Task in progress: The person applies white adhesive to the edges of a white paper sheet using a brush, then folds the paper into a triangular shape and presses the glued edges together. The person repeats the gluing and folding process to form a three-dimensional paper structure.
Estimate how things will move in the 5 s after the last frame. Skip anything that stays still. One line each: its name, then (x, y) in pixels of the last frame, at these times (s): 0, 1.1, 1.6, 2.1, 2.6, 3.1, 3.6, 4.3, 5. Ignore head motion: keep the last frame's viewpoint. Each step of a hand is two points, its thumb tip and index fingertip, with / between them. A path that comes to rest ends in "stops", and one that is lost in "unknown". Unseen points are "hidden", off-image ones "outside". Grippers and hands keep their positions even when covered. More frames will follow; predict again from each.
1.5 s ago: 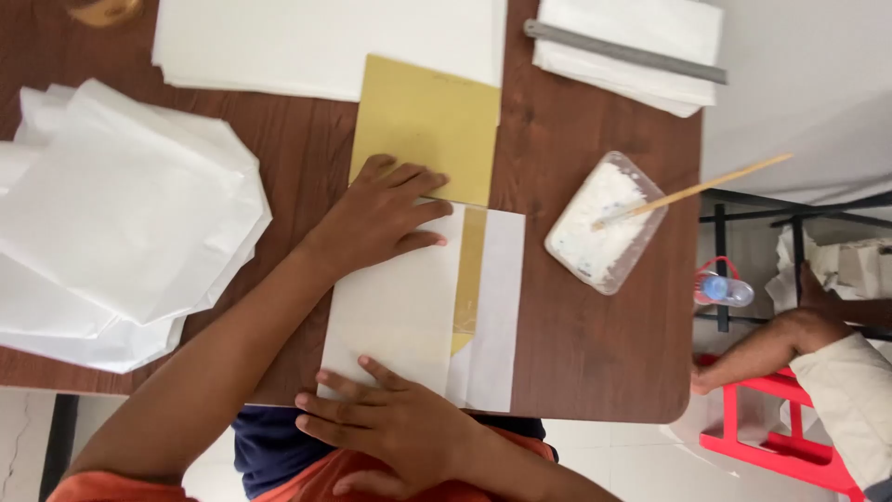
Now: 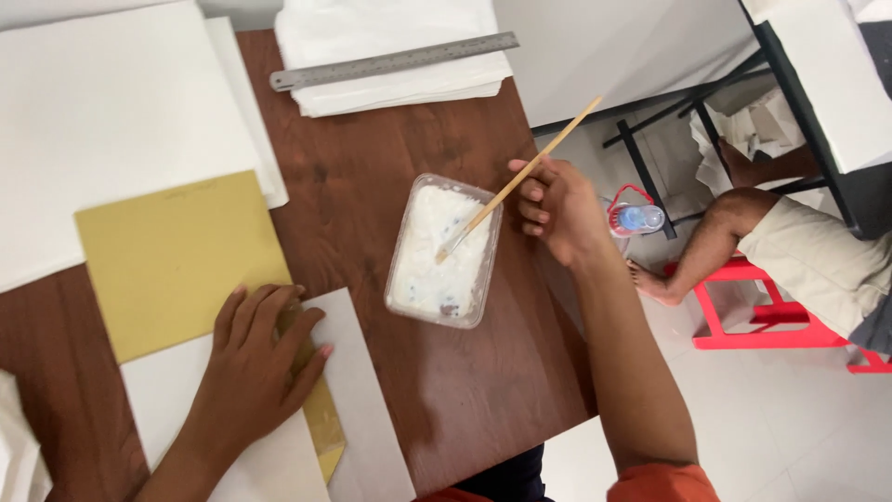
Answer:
long wooden glue brush: (519, 179) (577, 228) (604, 235) (494, 346) (450, 352) (452, 350) (443, 241) (443, 366) (476, 340)
left hand: (324, 347)/(316, 317) (333, 338)/(333, 277) (331, 334)/(324, 291) (335, 341)/(324, 280) (332, 341)/(320, 280) (340, 350)/(321, 280) (349, 367)/(321, 281) stops
right hand: (544, 158)/(512, 167) (543, 237)/(520, 241) (575, 237)/(553, 234) (478, 338)/(460, 331) (429, 352)/(416, 350) (430, 334)/(417, 329) (425, 258)/(417, 272) (425, 347)/(413, 341) (446, 332)/(426, 330)

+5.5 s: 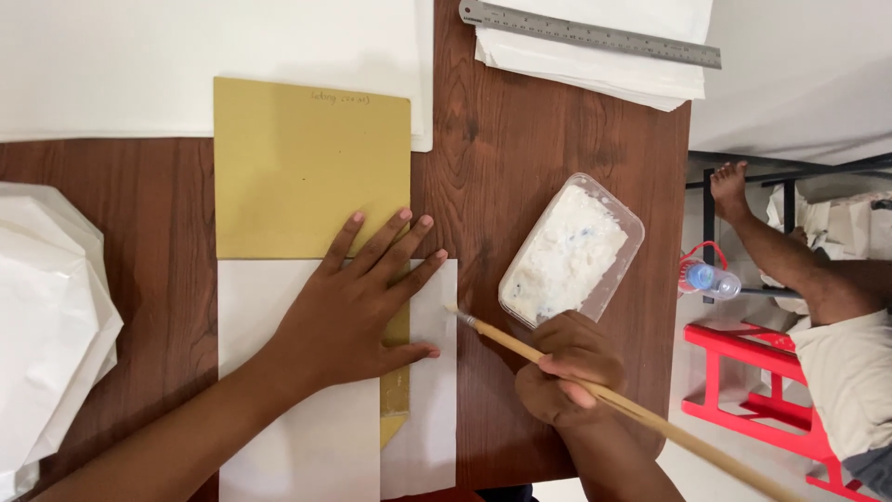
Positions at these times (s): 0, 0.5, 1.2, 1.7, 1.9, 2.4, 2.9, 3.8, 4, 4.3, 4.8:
long wooden glue brush: (623, 404) (655, 395) (739, 364) (788, 328) (796, 326) (783, 303) (771, 302) (781, 308) (782, 279) (757, 371) (565, 442)
left hand: (442, 351)/(447, 251) (443, 352)/(450, 250) (446, 355)/(453, 251) (439, 350)/(445, 252) (439, 351)/(446, 252) (444, 350)/(452, 250) (447, 351)/(456, 249) (445, 346)/(454, 249) (435, 317)/(452, 250) stops
right hand: (575, 373)/(548, 359) (594, 373)/(561, 354) (730, 368)/(681, 344) (740, 302)/(689, 293) (774, 318)/(721, 310) (760, 304)/(702, 297) (739, 300)/(686, 290) (747, 303)/(699, 288) (735, 283)/(682, 283) (749, 369)/(715, 363) (560, 433)/(536, 417)

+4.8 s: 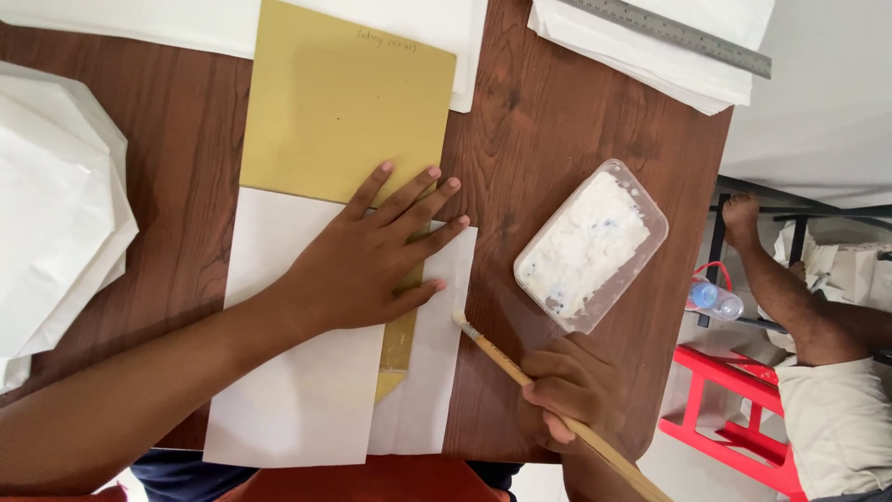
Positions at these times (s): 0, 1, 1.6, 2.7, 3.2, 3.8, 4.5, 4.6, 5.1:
long wooden glue brush: (569, 418) (556, 397) (574, 394) (613, 369) (766, 370) (762, 356) (753, 334) (750, 343) (715, 372)
right hand: (567, 407)/(540, 393) (565, 393)/(551, 385) (575, 404)/(544, 376) (582, 381)/(540, 375) (722, 336)/(687, 308) (746, 347)/(693, 327) (741, 330)/(681, 303) (749, 342)/(697, 315) (730, 387)/(692, 345)

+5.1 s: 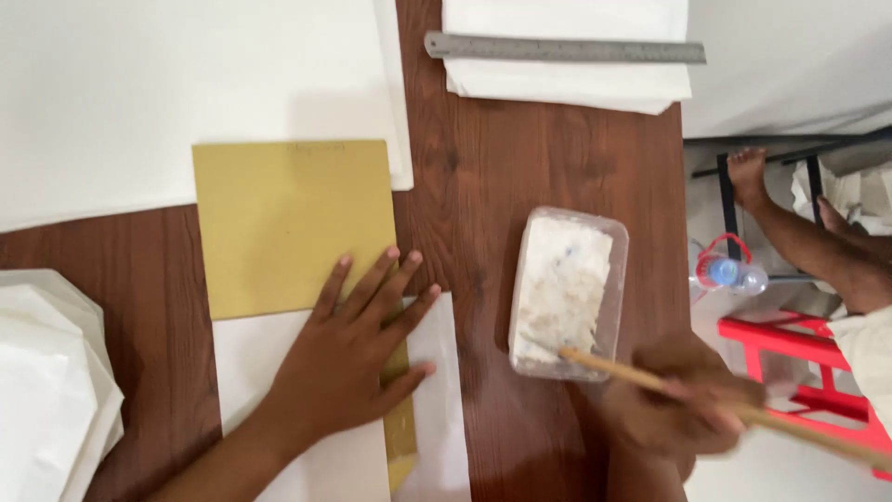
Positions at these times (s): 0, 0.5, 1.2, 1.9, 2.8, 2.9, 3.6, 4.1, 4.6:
long wooden glue brush: (708, 403) (558, 487) (567, 434) (673, 413) (629, 374) (578, 346) (803, 327) (815, 328) (791, 294)
left hand: (434, 365)/(437, 286) (437, 373)/(435, 285) (438, 386)/(435, 289) (415, 338)/(436, 289) stops
right hand: (725, 421)/(680, 375) (545, 492)/(534, 472) (543, 435)/(519, 417) (588, 406)/(555, 398) (562, 381)/(537, 371) (541, 368)/(515, 376) (738, 314)/(674, 309) (746, 312)/(691, 305) (739, 292)/(685, 288)

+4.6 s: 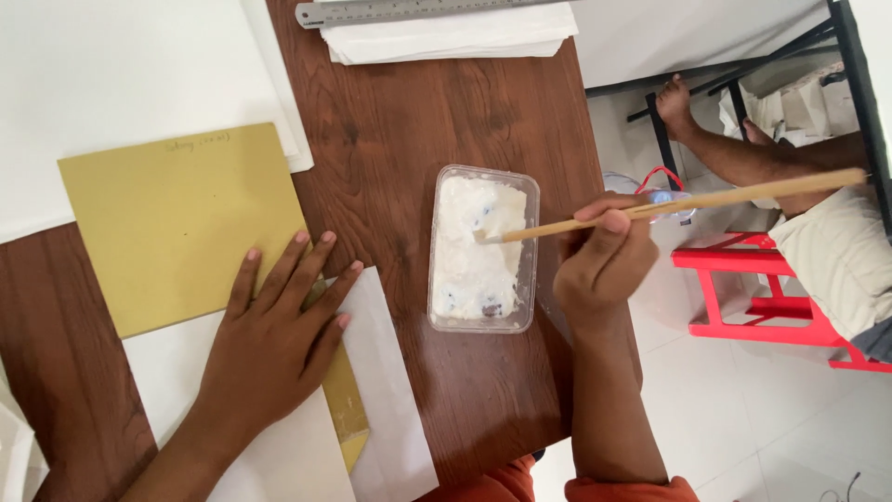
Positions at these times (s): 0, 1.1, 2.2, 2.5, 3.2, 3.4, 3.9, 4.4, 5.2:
long wooden glue brush: (669, 206) (635, 252) (543, 500) (579, 488) outside (619, 488) outside outside outside
left hand: (342, 318)/(360, 263) (347, 329)/(350, 269) (370, 360)/(349, 270) (374, 363)/(351, 269) (378, 377)/(350, 268) (379, 380)/(352, 269) stops
right hand: (623, 213)/(585, 221) (622, 254)/(589, 245) (542, 496)/(517, 490) (533, 489)/(518, 474) outside/(519, 500) (559, 488)/(544, 467) outside outside outside

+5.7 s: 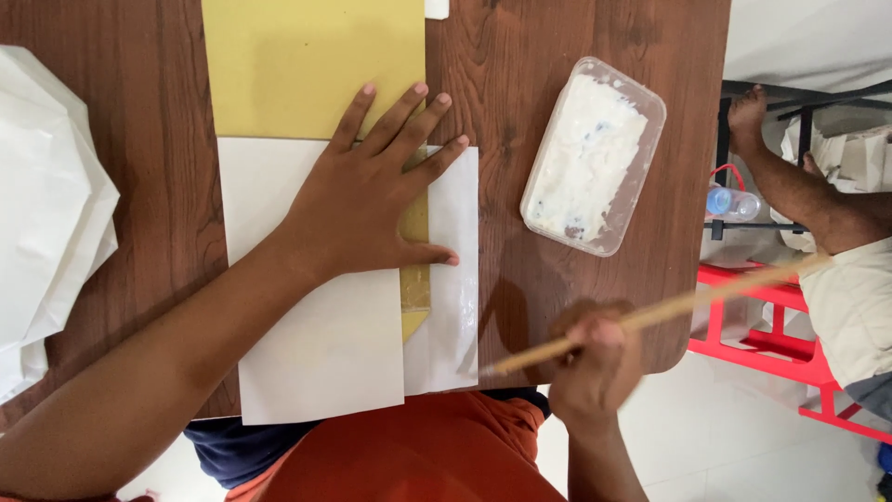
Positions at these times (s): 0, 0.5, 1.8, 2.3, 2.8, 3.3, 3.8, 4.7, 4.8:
long wooden glue brush: (649, 315) (643, 305) (637, 198) stops
left hand: (459, 261)/(467, 134) (460, 261)/(465, 131) (400, 169)/(417, 175) (298, 159)/(339, 175) (334, 227)/(335, 171) (336, 215)/(360, 159) (343, 218)/(368, 142) (343, 199)/(355, 144) (341, 199)/(357, 148)
right hand: (610, 325)/(577, 339) (653, 296)/(622, 312) (561, 286)/(549, 278) (461, 294)/(464, 257) (461, 255)/(431, 230) (424, 275)/(428, 206) (440, 270)/(436, 208) (420, 266)/(411, 207) (420, 267)/(411, 209)

